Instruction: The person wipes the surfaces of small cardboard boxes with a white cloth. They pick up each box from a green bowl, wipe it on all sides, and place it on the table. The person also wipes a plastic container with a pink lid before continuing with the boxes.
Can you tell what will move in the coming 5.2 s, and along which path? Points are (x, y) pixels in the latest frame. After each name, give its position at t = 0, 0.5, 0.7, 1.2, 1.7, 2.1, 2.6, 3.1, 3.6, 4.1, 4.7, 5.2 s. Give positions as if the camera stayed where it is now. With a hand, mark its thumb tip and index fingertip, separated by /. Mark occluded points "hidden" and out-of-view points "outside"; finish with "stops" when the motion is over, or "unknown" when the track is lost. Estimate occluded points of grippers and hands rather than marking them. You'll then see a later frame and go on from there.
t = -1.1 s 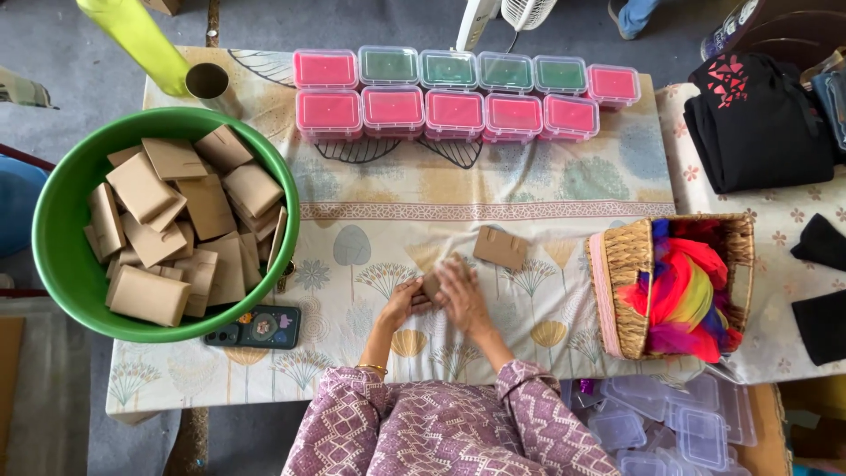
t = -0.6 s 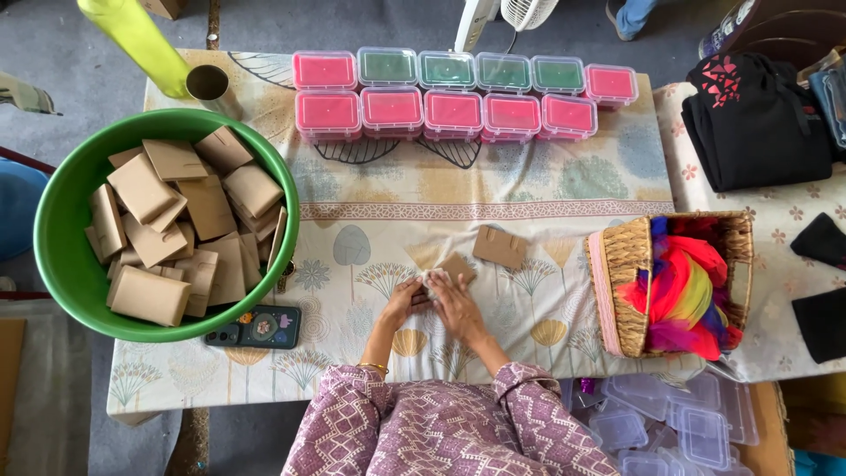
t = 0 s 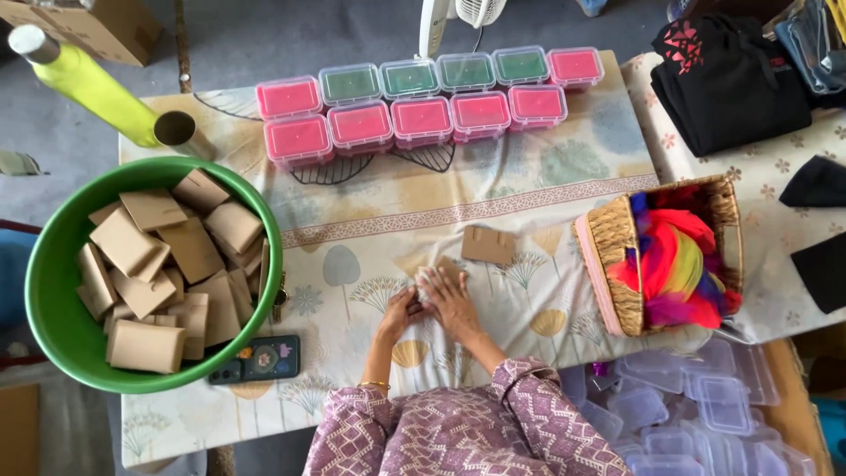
small brown cardboard box: (442, 275) (446, 277) (445, 277) (445, 276) (438, 274) (432, 293) (429, 295) (430, 293) (429, 293) (446, 280) (451, 281) (455, 281)
white cloth: (427, 278) (426, 283) (443, 272) (439, 274) (443, 258) (450, 274) (442, 272) (442, 263) (446, 275) (426, 288) (441, 289) (445, 279)
left hand: (412, 287)/(421, 290) (410, 290)/(420, 286) (412, 288)/(424, 287) (391, 279)/(419, 286) (388, 280)/(420, 283) (411, 287)/(419, 282) (406, 288)/(419, 288) (407, 285)/(419, 284) (407, 284)/(420, 285) (402, 283)/(421, 287) (418, 294)/(421, 282) (415, 294)/(418, 280)
right hand: (426, 305)/(420, 275) (411, 311)/(418, 274) (426, 284)/(437, 252) (412, 315)/(424, 271) (443, 272)/(440, 252) (446, 278)/(451, 259) (421, 297)/(428, 266) (442, 278)/(433, 257) (425, 290)/(439, 255) (425, 299)/(416, 279) (449, 301)/(438, 281) (415, 308)/(442, 267)

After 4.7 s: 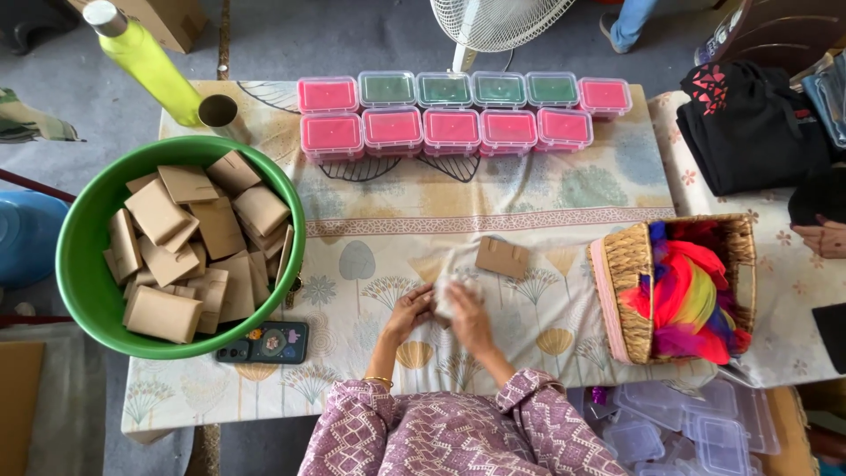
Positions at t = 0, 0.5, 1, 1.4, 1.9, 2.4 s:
small brown cardboard box: (462, 287) (467, 288) (464, 287) (438, 296) (443, 289) hidden
white cloth: (452, 294) (458, 284) (445, 284) (461, 279) (447, 278) (448, 286)
left hand: (428, 296)/(432, 285) (425, 296)/(429, 283) (417, 287)/(430, 282) (413, 283)/(428, 283) (417, 292)/(425, 286) (418, 294)/(426, 293)
right hand: (458, 307)/(450, 285) (425, 308)/(456, 272) (451, 294)/(442, 271) (463, 281)/(467, 262) (432, 305)/(436, 273) (437, 310)/(437, 275)

